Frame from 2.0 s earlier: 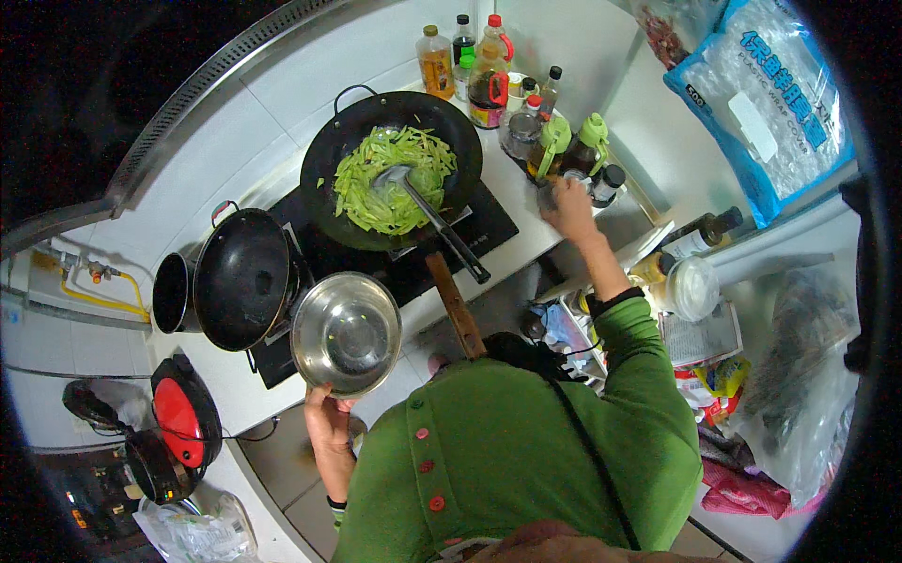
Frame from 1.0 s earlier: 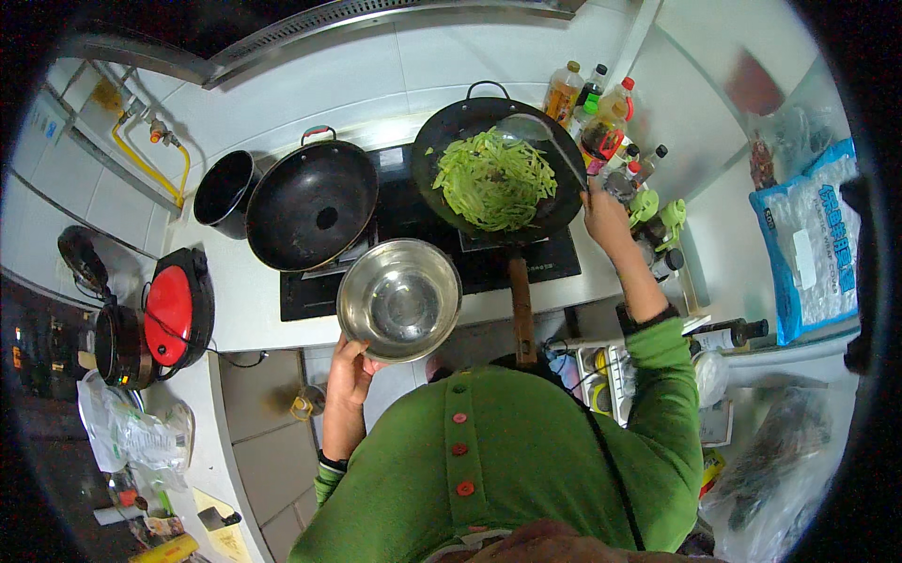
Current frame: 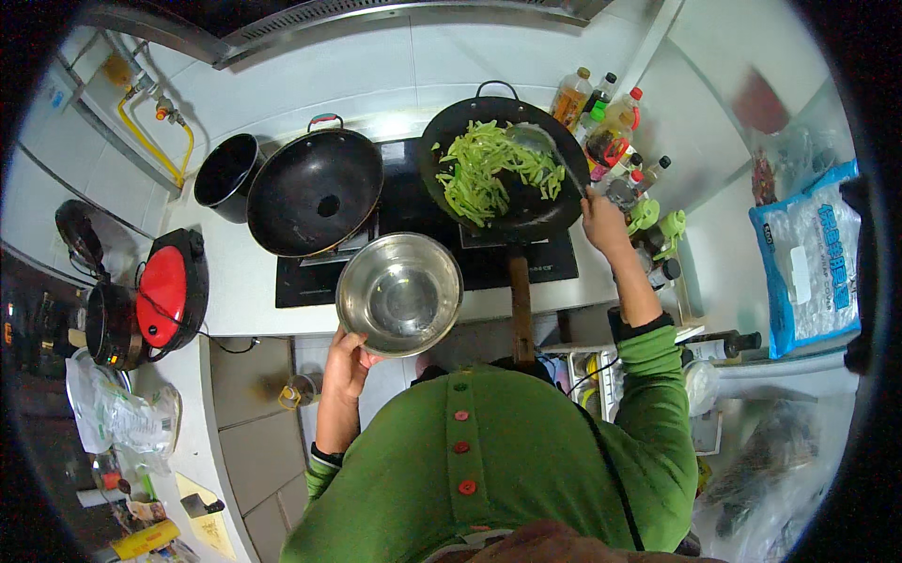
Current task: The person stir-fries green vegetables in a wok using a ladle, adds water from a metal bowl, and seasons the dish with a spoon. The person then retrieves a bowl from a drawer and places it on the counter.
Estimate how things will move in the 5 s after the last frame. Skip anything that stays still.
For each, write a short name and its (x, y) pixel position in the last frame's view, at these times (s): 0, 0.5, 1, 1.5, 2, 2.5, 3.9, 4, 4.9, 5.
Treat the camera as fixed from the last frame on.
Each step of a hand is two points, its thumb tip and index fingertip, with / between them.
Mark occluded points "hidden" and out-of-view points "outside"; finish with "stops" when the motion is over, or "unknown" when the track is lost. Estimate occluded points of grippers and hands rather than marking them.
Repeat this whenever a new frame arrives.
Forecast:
long steel ladle: (561, 160) (526, 181) (560, 156) (537, 197) (548, 174) (521, 179) (591, 209) (597, 225) (532, 188) (536, 205)
sliced green vegetables: (490, 170) (487, 179) (492, 165) (494, 182) (491, 170) (487, 181) (509, 178) (510, 178) (486, 186) (485, 186)
left hand: (364, 336)/(368, 312) (356, 333)/(364, 316) (357, 334)/(363, 313) (358, 327)/(366, 306) (367, 325)/(372, 302) (364, 325)/(371, 304) (369, 319)/(374, 294) stops
right hand: (582, 203)/(585, 190) (568, 226)/(566, 218) (580, 193)/(581, 191) (585, 230)/(575, 208) (582, 218)/(580, 198) (550, 211)/(546, 198) (644, 252)/(632, 226) (642, 257)/(630, 234) (568, 231)/(563, 211) (589, 252)/(580, 230)

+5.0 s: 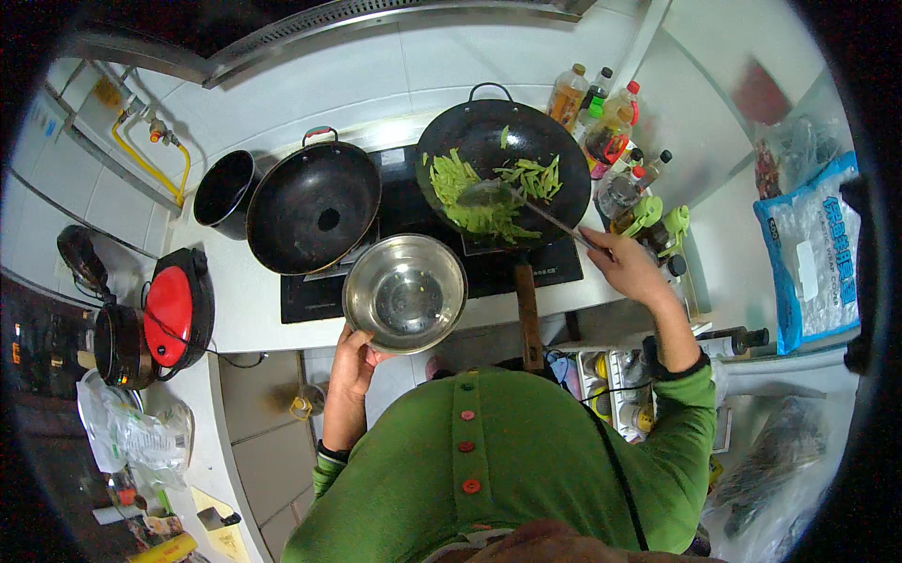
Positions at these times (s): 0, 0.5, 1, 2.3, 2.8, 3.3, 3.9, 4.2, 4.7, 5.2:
stainless steel bowl: (404, 293) (407, 296) (405, 300) (407, 297) (401, 290) (393, 276) (391, 279) (394, 278) (395, 286) (404, 279)
long steel ladle: (536, 211) (566, 161) (511, 202) (556, 153) (525, 188) (545, 189) (516, 188) (540, 223) (525, 145) (578, 201)
sliced green vegetables: (483, 193) (492, 174) (495, 185) (479, 173) (475, 197) (481, 173) (479, 189) (488, 188) (487, 172) (501, 177)
left hand: (371, 331)/(375, 309) (372, 335)/(376, 312) (372, 337)/(376, 315) (370, 335)/(375, 313) (365, 329)/(368, 307) (356, 316)/(357, 294) (356, 320)/(361, 299) (358, 319)/(362, 295) (359, 329)/(362, 306) (366, 317)/(371, 294)
right hand: (592, 256)/(582, 233) (587, 203)/(589, 190) (562, 236)/(551, 215) (601, 192)/(593, 174) (574, 224)/(564, 202) (587, 225)/(581, 206) (562, 228)/(556, 206) (594, 256)/(584, 234) (544, 186)/(545, 169) (640, 246)/(626, 224)

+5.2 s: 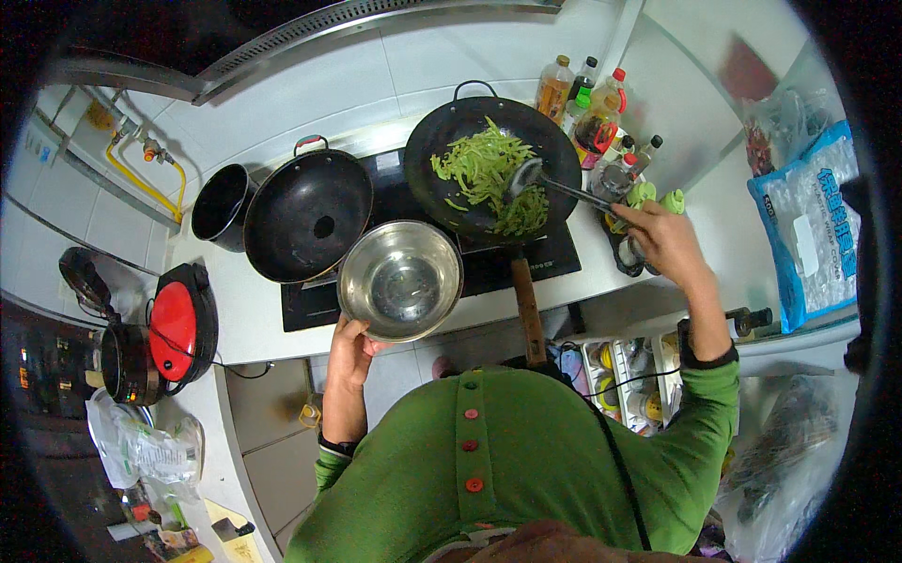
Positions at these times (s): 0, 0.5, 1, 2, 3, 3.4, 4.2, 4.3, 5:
stainless steel bowl: (400, 280) (401, 284) (396, 288) (377, 248) (368, 207) (374, 180) (421, 131) (420, 127) (391, 158)
long steel ladle: (568, 191) (545, 158) (515, 173) (534, 195) (555, 198) (522, 197) (589, 226) (589, 233) (573, 228)
left hand: (365, 320)/(370, 298) (365, 327)/(367, 302) (364, 331)/(366, 307) (342, 291)/(346, 266) (342, 251)/(352, 240) (349, 222)/(363, 215) (408, 152)/(401, 133) (408, 146)/(398, 127) (373, 181)/(357, 156)
right hand: (634, 233)/(618, 211) (578, 196)/(574, 178) (555, 204)/(547, 186) (575, 233)/(562, 208) (595, 237)/(587, 211) (565, 238)/(556, 217) (622, 296)/(624, 273) (621, 303)/(622, 280) (613, 301)/(614, 274)

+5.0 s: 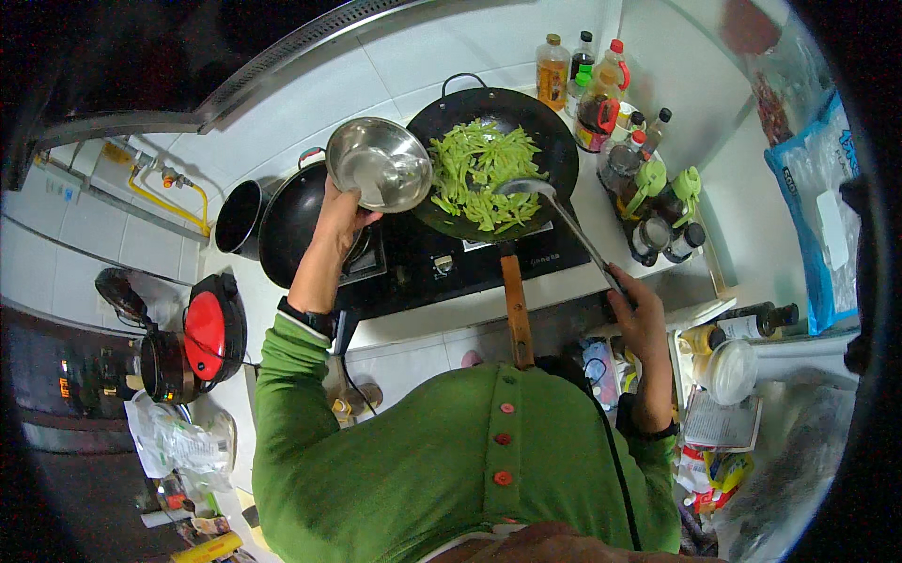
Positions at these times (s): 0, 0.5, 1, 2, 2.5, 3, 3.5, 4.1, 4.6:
stainless steel bowl: (379, 165) (487, 169) (436, 108) (391, 145) (361, 213) (355, 281) (369, 280) (362, 287) (373, 274)
long steel ladle: (567, 220) (623, 221) (632, 231) (583, 209) (553, 142) (534, 196) (540, 174) (506, 175) (534, 181)
left hand: (363, 189)/(348, 165) (462, 187)/(463, 173) (431, 116)/(401, 114) (379, 176)/(373, 154) (346, 262)/(358, 245) (341, 328)/(352, 316) (351, 331)/(361, 315) (349, 338)/(358, 321) (354, 325)/(365, 308)
right hand: (614, 297)/(615, 268) (644, 305)/(650, 278) (651, 323)/(659, 296) (621, 299)/(624, 270) (572, 180)/(575, 166) (594, 218)/(572, 197) (595, 205)/(583, 184) (550, 204)/(542, 185) (571, 202)/(564, 184)

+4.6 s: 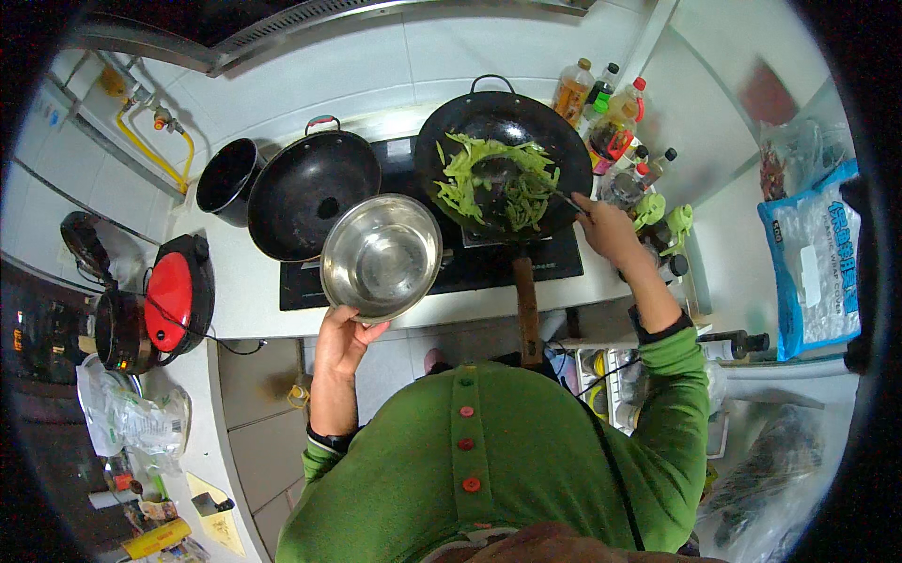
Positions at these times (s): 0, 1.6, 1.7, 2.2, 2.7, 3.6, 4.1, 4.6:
stainless steel bowl: (381, 256) (359, 278) (333, 282) (274, 342) (259, 359) (238, 291) stops
long steel ladle: (552, 191) (541, 176) (566, 202) (549, 170) (536, 180) (622, 159) (276, 281) (219, 500)
left hand: (354, 307)/(365, 291) (335, 324)/(345, 312) (314, 331)/(324, 318) (274, 387)/(281, 372) (264, 390)/(270, 380) (255, 304)/(259, 301) (280, 401)/(287, 388) (261, 527)/(263, 515)
right hand: (584, 217)/(579, 199) (579, 215)/(574, 192) (617, 247)/(607, 220) (589, 221)/(583, 197) (588, 224)/(574, 199) (655, 230)/(644, 234) (337, 308)/(339, 312) (238, 485)/(250, 488)

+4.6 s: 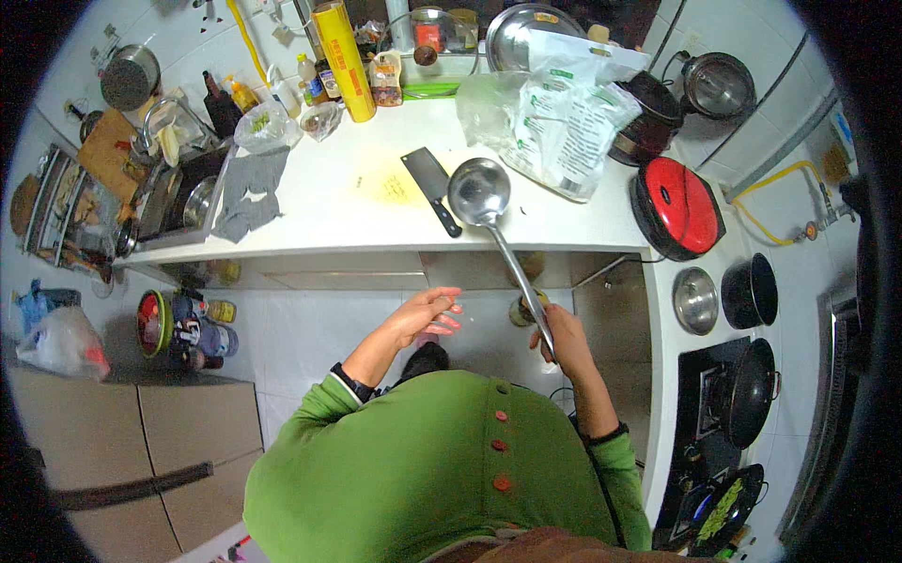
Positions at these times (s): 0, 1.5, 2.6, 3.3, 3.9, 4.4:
long steel ladle: (502, 246) (516, 169) (216, 293) (183, 276) (182, 284) (181, 286)
dish rack drawer: hidden hidden (351, 270) (331, 268) (333, 297) (339, 320)
left hand: (452, 298)/(459, 292) (481, 222)/(490, 209) (222, 328)/(231, 335) (182, 302)/(189, 314) (181, 307)/(185, 316) (180, 311)/(186, 320)
right hand: (553, 307)/(533, 311) (559, 238)/(548, 234) (398, 255)/(388, 258) (404, 256)/(387, 253) (397, 309)/(393, 320) (400, 349)/(400, 368)

